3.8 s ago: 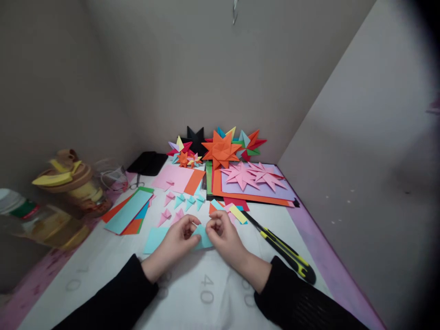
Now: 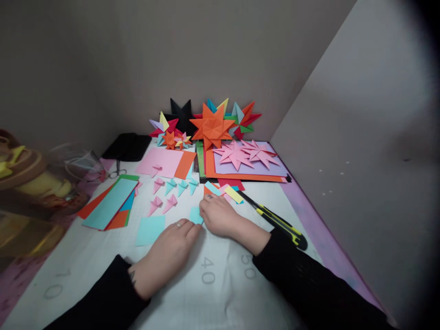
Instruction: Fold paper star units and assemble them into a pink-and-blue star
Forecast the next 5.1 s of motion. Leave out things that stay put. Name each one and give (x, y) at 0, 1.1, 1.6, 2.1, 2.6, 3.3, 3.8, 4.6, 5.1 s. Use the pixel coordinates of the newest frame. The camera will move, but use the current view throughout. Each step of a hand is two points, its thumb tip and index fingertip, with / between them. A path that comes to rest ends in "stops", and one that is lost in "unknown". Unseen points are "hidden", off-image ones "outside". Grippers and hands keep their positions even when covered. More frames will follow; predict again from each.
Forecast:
left hand: (188, 238)/(201, 230) (193, 239)/(202, 233) (192, 243)/(203, 234) (191, 255)/(200, 249) (181, 230)/(190, 230) (192, 232)/(200, 231) unknown
right hand: (202, 212)/(202, 212) (202, 211)/(202, 209) (212, 217)/(203, 219) (215, 213)/(205, 214) (215, 231)/(199, 232) (206, 222)/(198, 219) (204, 218)/(204, 221) stops

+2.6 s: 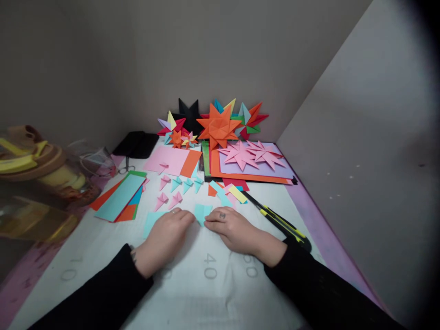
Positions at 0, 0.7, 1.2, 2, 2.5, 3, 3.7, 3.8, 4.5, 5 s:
left hand: (186, 225)/(194, 226) (196, 227)/(203, 227) unknown
right hand: (218, 228)/(203, 228) (209, 219)/(202, 216) (208, 215)/(208, 218) (207, 214)/(206, 216) (207, 215)/(206, 216) (210, 210)/(208, 206) (224, 218)/(211, 212) (220, 224)/(206, 221) (219, 228)/(204, 226) (216, 232)/(200, 230)

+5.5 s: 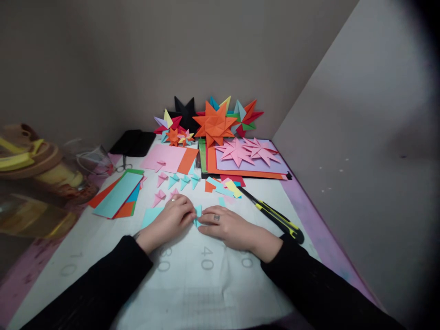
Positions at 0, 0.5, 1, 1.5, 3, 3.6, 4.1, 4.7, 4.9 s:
left hand: (196, 214)/(194, 217) (194, 213)/(194, 216) (195, 211)/(194, 216) (195, 211)/(195, 215) (192, 218)/(193, 207) (189, 214)/(189, 207) (186, 213)/(191, 207) (197, 219)/(198, 208) (201, 221)/(200, 217)
right hand: (209, 231)/(199, 232) (211, 227)/(196, 229) (208, 231)/(198, 233) (208, 231)/(199, 234) (211, 235)/(205, 240) (212, 235)/(204, 238) (211, 236)/(204, 239) (213, 217)/(212, 223) (210, 220)/(211, 226)

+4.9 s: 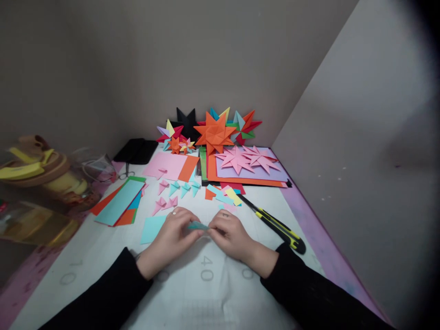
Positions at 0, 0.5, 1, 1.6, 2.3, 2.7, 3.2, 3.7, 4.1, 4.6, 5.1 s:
light blue folded paper unit: (198, 226) (201, 230) (200, 230) (199, 234) (200, 237) (200, 232) stops
left hand: (201, 230)/(200, 225) (200, 232)/(202, 233) (201, 231)/(201, 232) (185, 230)/(197, 230) (189, 234)/(201, 232) (190, 229)/(201, 229) (200, 234)/(199, 237) (200, 233)/(195, 239) (203, 233)/(202, 233) stops
right hand: (210, 229)/(211, 235) (209, 232)/(208, 235) (207, 233)/(205, 225) (213, 238)/(210, 230) (211, 237)/(208, 235) (211, 235)/(210, 235) (212, 233)/(210, 232) (212, 232)/(209, 234) (211, 232)/(206, 231) (214, 229)/(210, 230) (210, 227)/(210, 231)

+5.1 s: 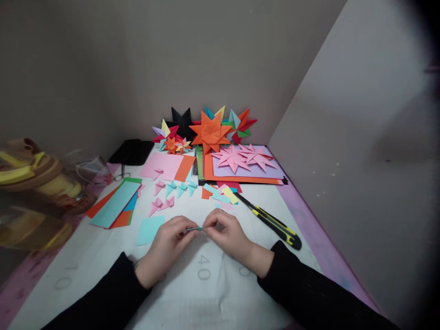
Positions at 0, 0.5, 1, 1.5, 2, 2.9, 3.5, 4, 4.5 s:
light blue folded paper unit: (197, 229) (199, 230) (200, 231) (201, 231) (199, 229) (202, 229) (208, 232) (206, 230) (204, 229)
right hand: (207, 227)/(206, 230) (209, 230)/(207, 227) (206, 231)/(204, 237) (207, 225)/(208, 233) (207, 224)/(207, 229) (203, 233)/(200, 225) (207, 230)/(208, 231) (217, 226)/(205, 229) (215, 229)/(205, 228)

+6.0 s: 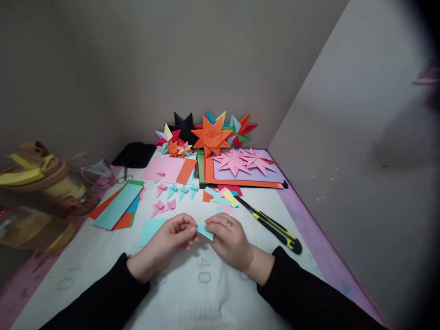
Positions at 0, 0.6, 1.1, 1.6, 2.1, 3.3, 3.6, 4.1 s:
left hand: (198, 228)/(195, 229) (199, 230)/(192, 227) (197, 226)/(192, 224) (197, 228)/(192, 226) (197, 228)/(190, 227) (201, 234)/(202, 228) (197, 238)/(199, 230) (192, 234)/(198, 234)

